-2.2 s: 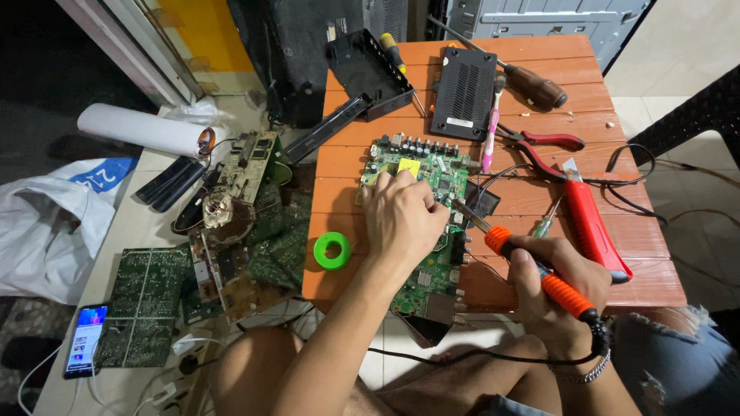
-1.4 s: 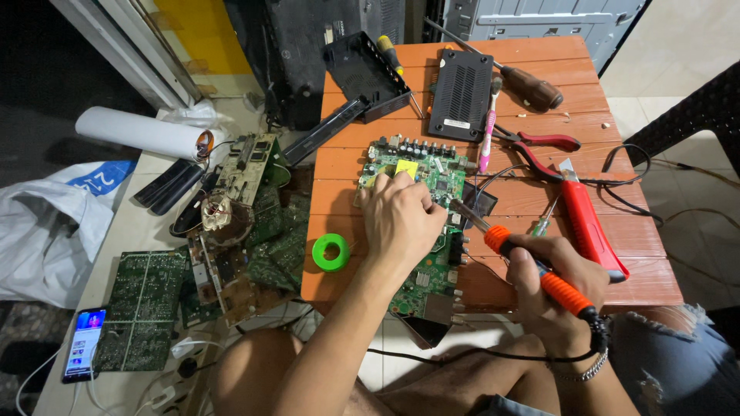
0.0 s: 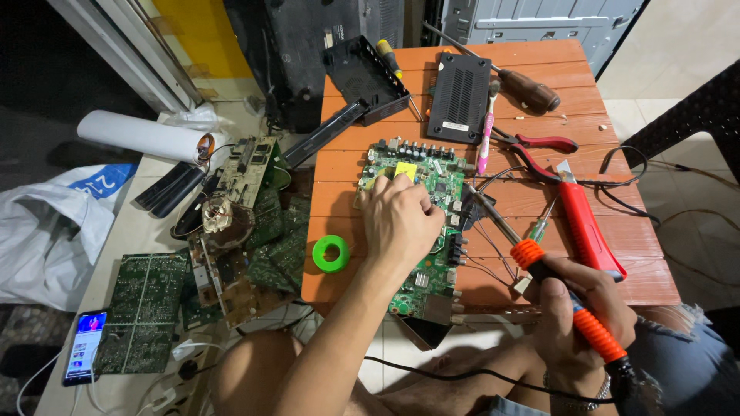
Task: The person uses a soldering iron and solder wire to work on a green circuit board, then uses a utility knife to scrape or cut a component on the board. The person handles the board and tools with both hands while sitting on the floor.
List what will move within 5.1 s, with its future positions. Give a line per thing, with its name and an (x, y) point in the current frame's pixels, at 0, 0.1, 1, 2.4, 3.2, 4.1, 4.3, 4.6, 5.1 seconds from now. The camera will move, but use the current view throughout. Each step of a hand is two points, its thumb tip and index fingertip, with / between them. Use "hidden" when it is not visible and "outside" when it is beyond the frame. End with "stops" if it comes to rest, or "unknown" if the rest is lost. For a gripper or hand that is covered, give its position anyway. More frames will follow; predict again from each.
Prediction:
orange and black soldering iron: (543, 272) (545, 272) (544, 273) (261, 254) stops
red utility knife: (587, 226) (587, 226) (587, 226) (587, 226) (587, 288) (526, 141) (511, 154) (520, 170) (521, 172)
left hand: (431, 209)/(424, 216) (432, 209)/(424, 216) (438, 198)/(423, 207) (260, 263)/(256, 272) (389, 387)/(401, 374) (455, 250)/(444, 208) (461, 267)/(428, 191) (464, 262)/(430, 204) (464, 263)/(435, 215)
right hand: (558, 279)/(551, 260) (559, 281)/(554, 260) (539, 299)/(548, 271) (582, 341)/(588, 327) (606, 329)/(612, 295) (478, 126)/(489, 119) (458, 159)/(469, 156) (448, 185)/(451, 172) (453, 183)/(455, 177)

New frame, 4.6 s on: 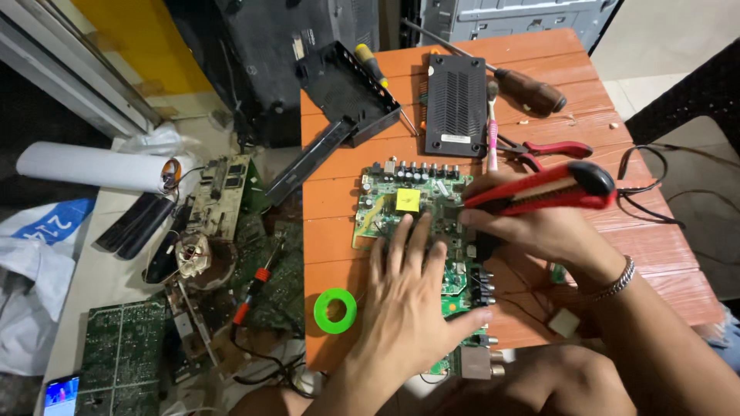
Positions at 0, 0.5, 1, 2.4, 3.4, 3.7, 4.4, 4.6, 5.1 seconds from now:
left hand: (492, 310)/(442, 240) (493, 313)/(450, 254) (496, 315)/(449, 252) (492, 315)/(451, 260) (491, 317)/(455, 257) (492, 317)/(455, 257) (491, 316)/(458, 245) (490, 314)/(456, 262) (489, 311)/(458, 264)
right hand: (462, 219)/(461, 201) (466, 214)/(465, 204) (466, 207)/(469, 201) (463, 210)/(461, 202) (458, 215)/(460, 207) (465, 211)/(467, 205) (477, 227)/(473, 223) (462, 228)/(454, 216) (475, 241)/(456, 214)

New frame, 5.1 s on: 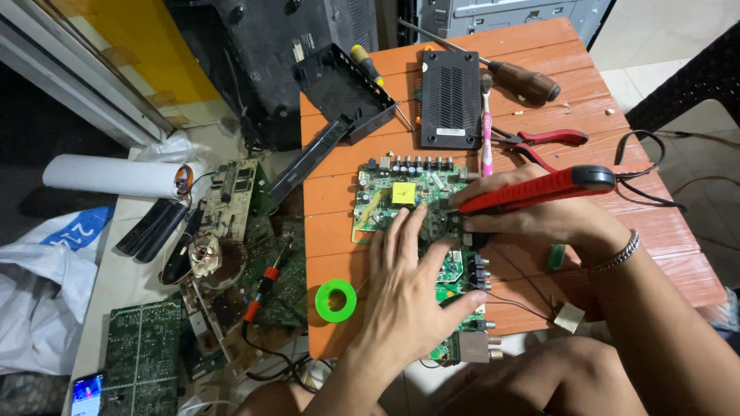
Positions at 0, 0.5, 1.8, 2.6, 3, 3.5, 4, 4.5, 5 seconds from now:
red utility knife: (533, 191) (532, 189) (549, 177) (527, 187) (525, 189) (524, 188) (525, 186) stops
right hand: (468, 229)/(450, 204) (465, 225)/(453, 206) (470, 201)/(463, 188) (457, 212)/(450, 194) (454, 209)/(448, 194) (454, 212)/(445, 199) (455, 210)/(449, 198) (458, 197)/(453, 190) (460, 205)/(453, 192)

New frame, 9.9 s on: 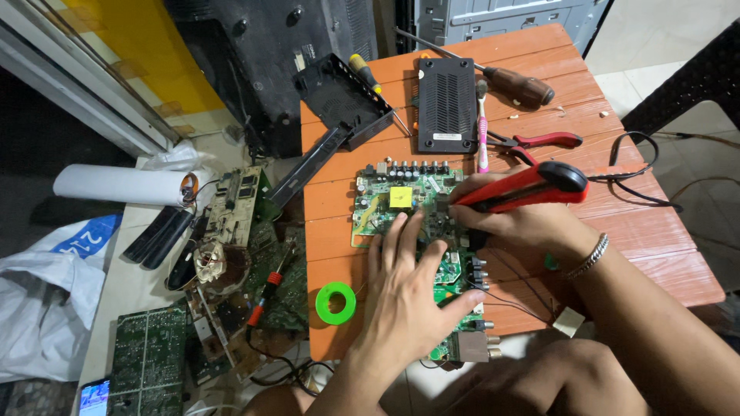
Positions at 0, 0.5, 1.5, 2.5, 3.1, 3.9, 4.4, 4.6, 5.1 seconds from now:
red utility knife: (521, 191) (522, 188) (513, 196) (620, 97) (476, 140) (540, 135) (546, 135) stops
pink and white toothbrush: (482, 127) (482, 127) (482, 127) (482, 127) (482, 127) (482, 127) (475, 106) (466, 137) (467, 186)
left hand: (481, 294)/(443, 245) (481, 294)/(444, 250) (482, 294)/(442, 251) (482, 297)/(449, 252) (488, 293)/(447, 246) (488, 287)/(439, 223) (491, 288)/(434, 224) (490, 286)/(418, 223) (491, 288)/(417, 223)
right hand: (452, 213)/(449, 206) (453, 214)/(452, 213) (444, 213)/(442, 205) (560, 112)/(553, 135) (412, 168)/(421, 164) (533, 163)/(564, 135) (472, 140)/(471, 126) (508, 171)/(492, 141) (498, 213)/(500, 202)

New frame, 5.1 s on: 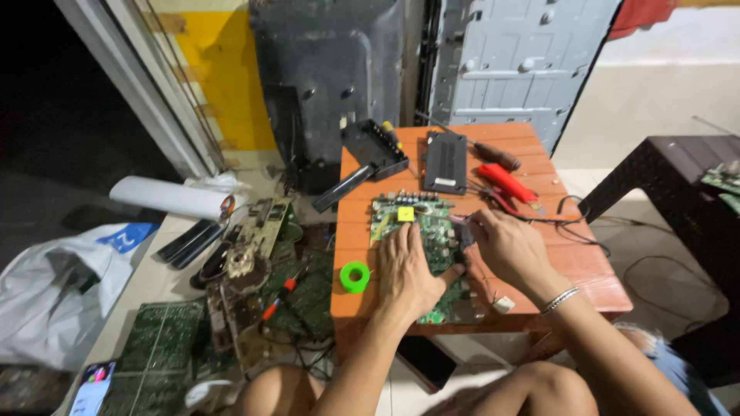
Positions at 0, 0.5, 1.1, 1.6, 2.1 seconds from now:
pink and white toothbrush: (456, 217) (444, 226) (445, 229) (447, 232) (456, 233)
right hand: (475, 231)/(477, 225) (456, 237)/(452, 229) (465, 254)/(460, 239) (470, 259)/(463, 241) (481, 255)/(476, 245)

